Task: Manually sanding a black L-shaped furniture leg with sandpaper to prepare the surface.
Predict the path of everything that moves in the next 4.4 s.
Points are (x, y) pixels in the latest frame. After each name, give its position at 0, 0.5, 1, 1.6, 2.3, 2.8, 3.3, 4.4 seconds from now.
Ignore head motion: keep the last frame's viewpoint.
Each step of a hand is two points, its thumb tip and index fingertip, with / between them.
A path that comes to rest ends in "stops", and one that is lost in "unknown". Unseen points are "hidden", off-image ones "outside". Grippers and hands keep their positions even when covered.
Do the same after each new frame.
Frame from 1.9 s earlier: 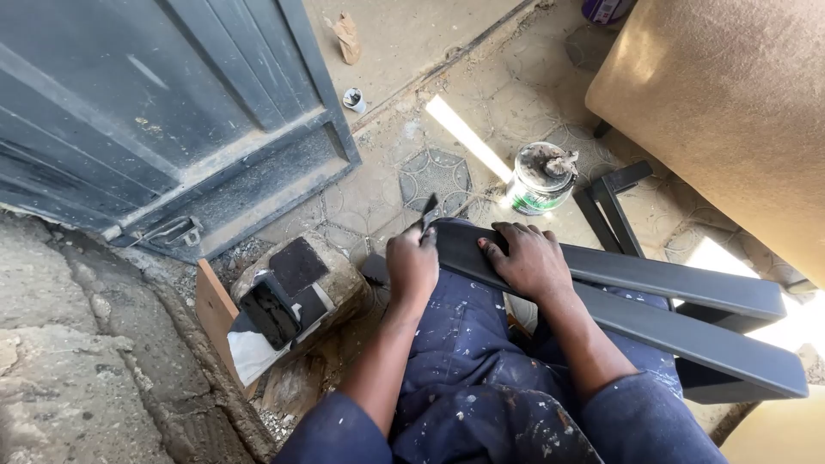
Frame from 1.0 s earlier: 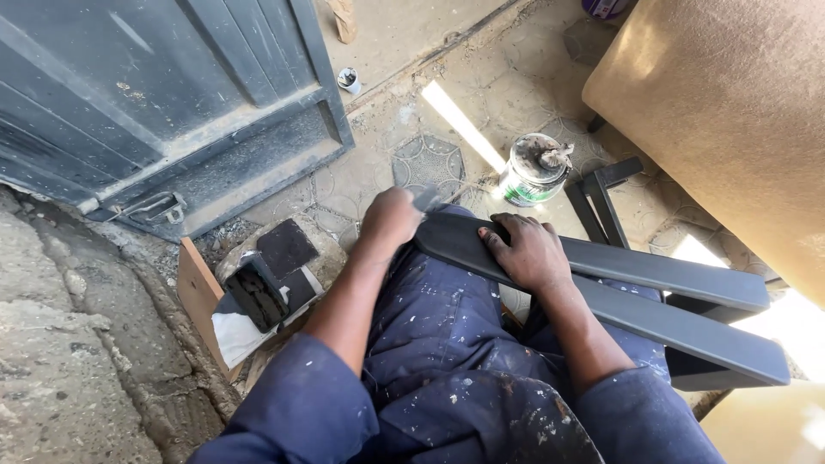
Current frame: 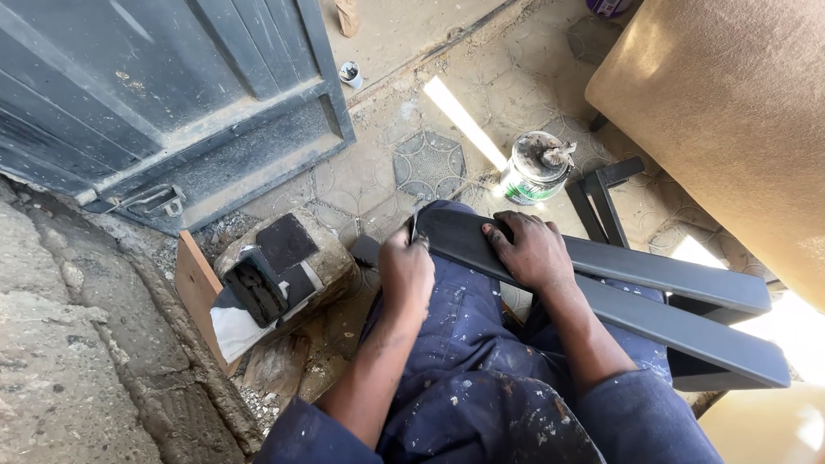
dark sandpaper sheet: (415, 226) (439, 228) (449, 241) (446, 186) (522, 229) (496, 192) (528, 208) (530, 213)
left hand: (426, 239)/(424, 232) (472, 239)/(456, 222) (475, 268)/(471, 239) (441, 186)/(443, 199) (503, 223)/(515, 213) (485, 178)/(483, 184) (472, 240)/(464, 228) (450, 220)/(432, 211)
right hand: (488, 227)/(498, 219) (493, 224)/(503, 217) (497, 225)/(504, 215) (504, 225)/(505, 217) (553, 233)/(556, 195) (511, 215)/(510, 218) (548, 204)/(550, 212) (532, 212)/(543, 214)

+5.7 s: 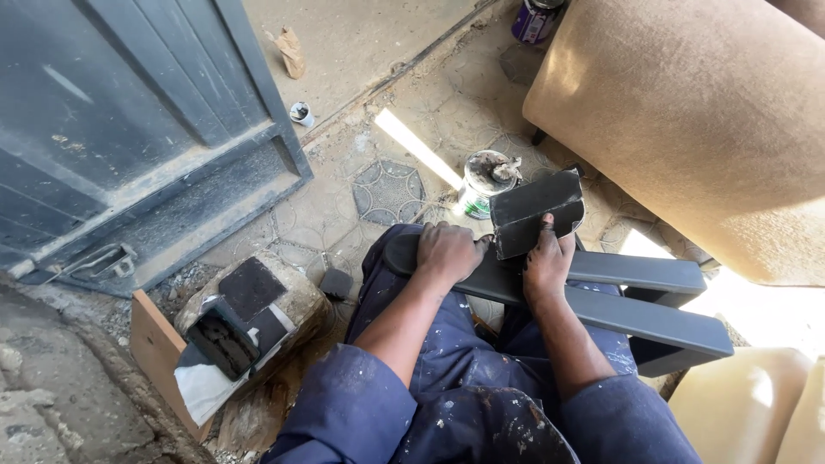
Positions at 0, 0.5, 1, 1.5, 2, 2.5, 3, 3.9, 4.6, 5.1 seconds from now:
black forked L-shaped furniture leg: (574, 286) (523, 271) (544, 275) (545, 270) (546, 273) (531, 274) (522, 268) (533, 270) (531, 285) (522, 294)
dark sandpaper sheet: (536, 213) (532, 253) (640, 268) (691, 257) (700, 255) (671, 274) (555, 290) (549, 296) (619, 291) (608, 296)
left hand: (483, 244)/(466, 246) (494, 246)/(460, 237) (508, 272)/(468, 259) (496, 274)/(459, 253) (499, 272)/(464, 253) (469, 259)/(454, 247) (474, 257)/(456, 245) (512, 274)/(506, 248) (525, 286)/(511, 264) (525, 279)/(515, 278)
right hand: (546, 219)/(540, 212) (556, 290)/(535, 235) (621, 287)/(615, 240) (688, 265)/(682, 238) (723, 276)/(708, 238) (665, 281)/(678, 267) (546, 306)/(532, 292) (570, 318)/(539, 277) (639, 335)/(620, 293) (627, 288)/(623, 292)

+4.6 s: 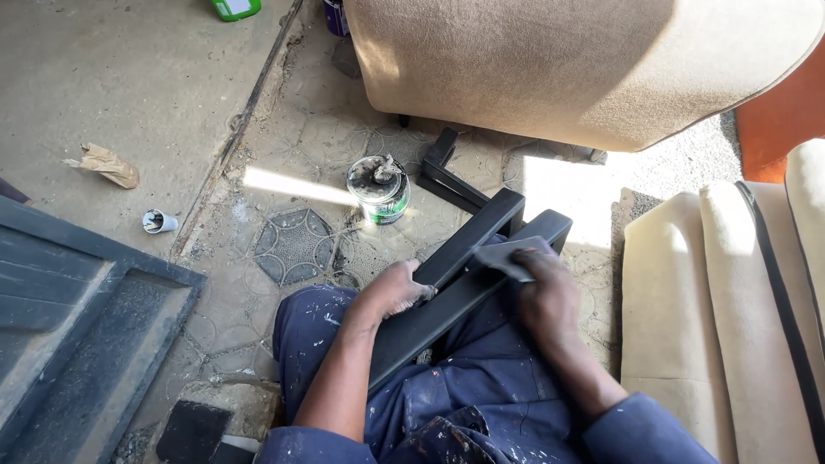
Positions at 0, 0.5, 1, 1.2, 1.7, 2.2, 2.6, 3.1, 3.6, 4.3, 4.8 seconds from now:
black forked L-shaped furniture leg: (445, 286) (445, 295) (465, 276) (422, 270) (421, 279) (403, 284) (400, 281) (398, 278) (396, 280) (398, 286) (395, 272)
dark sandpaper sheet: (509, 256) (505, 264) (438, 225) (432, 259) (445, 301) (559, 246) (490, 301) (482, 307) (438, 302) (455, 291) (455, 285)
left hand: (437, 293)/(420, 274) (439, 281)/(432, 284) (458, 275)/(432, 270) (487, 307)/(465, 311) (371, 274)/(385, 258) (420, 278)/(395, 272) (428, 261)/(423, 270) (416, 244)/(408, 253) (434, 229)/(416, 248) (420, 251)/(406, 254) (422, 242)/(408, 250)
right hand: (543, 287)/(511, 258) (514, 250)/(516, 253) (446, 215)/(443, 213) (446, 251)/(454, 243) (449, 299)/(451, 269) (558, 262)/(558, 243) (497, 307)/(511, 310) (498, 321)/(500, 304) (453, 337)/(452, 303) (454, 318)/(463, 272) (461, 310)/(465, 284)

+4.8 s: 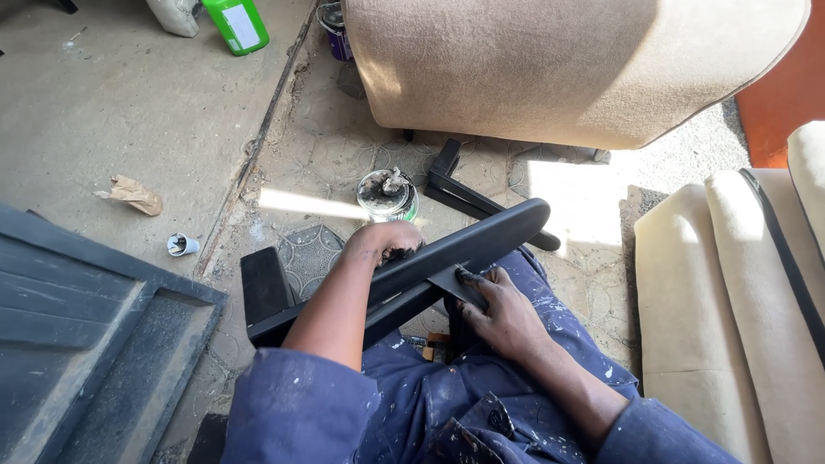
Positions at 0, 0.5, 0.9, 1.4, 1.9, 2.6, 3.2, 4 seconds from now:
left hand: (422, 248)/(410, 257) (411, 249)/(407, 254) (411, 258)/(416, 261) (404, 254)/(406, 257) (415, 257)/(423, 255) (420, 248)/(415, 252) (425, 249)/(419, 255) (419, 257)/(413, 257)
right hand: (463, 307)/(465, 282) (459, 307)/(462, 286) (461, 314)/(465, 295) (460, 322)/(465, 310) (463, 323)/(462, 301) (456, 312)/(458, 305) (461, 296)/(468, 276) (463, 273)/(465, 292)

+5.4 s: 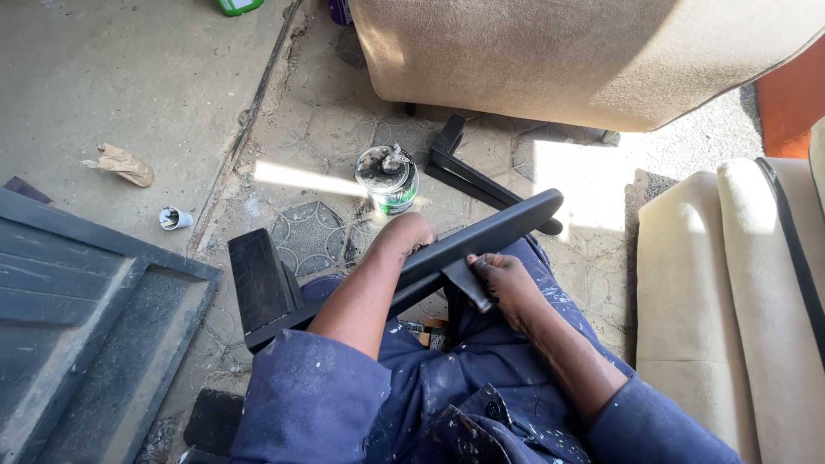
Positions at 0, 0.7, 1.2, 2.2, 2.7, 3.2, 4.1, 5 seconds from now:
black forked L-shaped furniture leg: (410, 273) (413, 272) (412, 266) (395, 264) (391, 270) (384, 275) (382, 269) (390, 272)
dark sandpaper sheet: (467, 284) (465, 285) (461, 288) (410, 289) (434, 279) (457, 278) (384, 298) (438, 278)
left hand: (423, 243)/(417, 237) (417, 248)/(413, 240) (426, 226)/(415, 227) (384, 244)/(370, 253) (365, 241)/(365, 246) (365, 236)/(359, 246) (348, 223)/(349, 237) (267, 282)/(278, 284)
right hand: (470, 257)/(470, 275) (465, 260)/(465, 278) (466, 261)/(468, 278) (427, 301)/(428, 298) (408, 301)/(404, 295) (433, 299)/(416, 278) (375, 326)/(359, 319) (430, 293)/(405, 286)

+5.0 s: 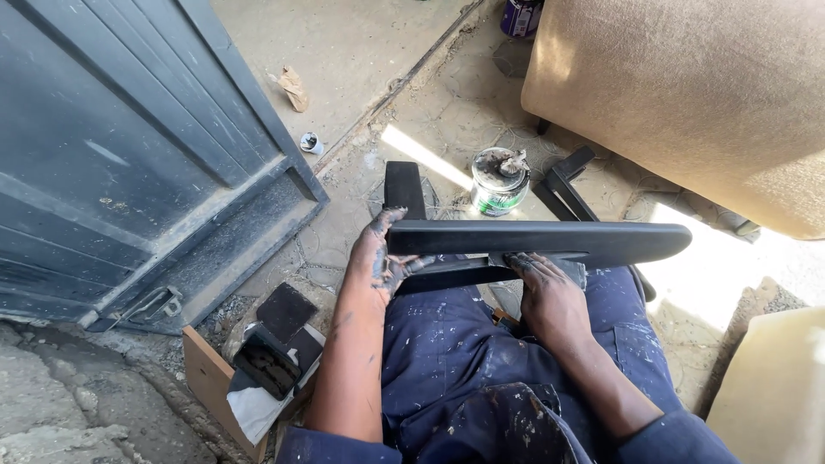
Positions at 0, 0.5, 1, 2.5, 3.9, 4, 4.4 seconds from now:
black forked L-shaped furniture leg: (509, 242) (486, 238) (526, 201) (540, 239) (529, 244) (532, 241) (542, 239)
dark sandpaper sheet: (548, 268) (531, 296) (535, 273) (540, 263) (565, 259) (493, 270) (452, 270)
left hand: (405, 205)/(404, 214) (481, 219)/(431, 207) (402, 210)/(398, 204) (479, 206)/(464, 226) (479, 209)/(473, 229) (479, 206)/(472, 227) (487, 200)/(487, 219)
right hand: (533, 279)/(511, 263) (548, 276)/(543, 275) (551, 259)/(550, 254) (572, 260)/(577, 262) (585, 263)/(588, 256) (531, 264)/(532, 262) (490, 261)/(485, 257)

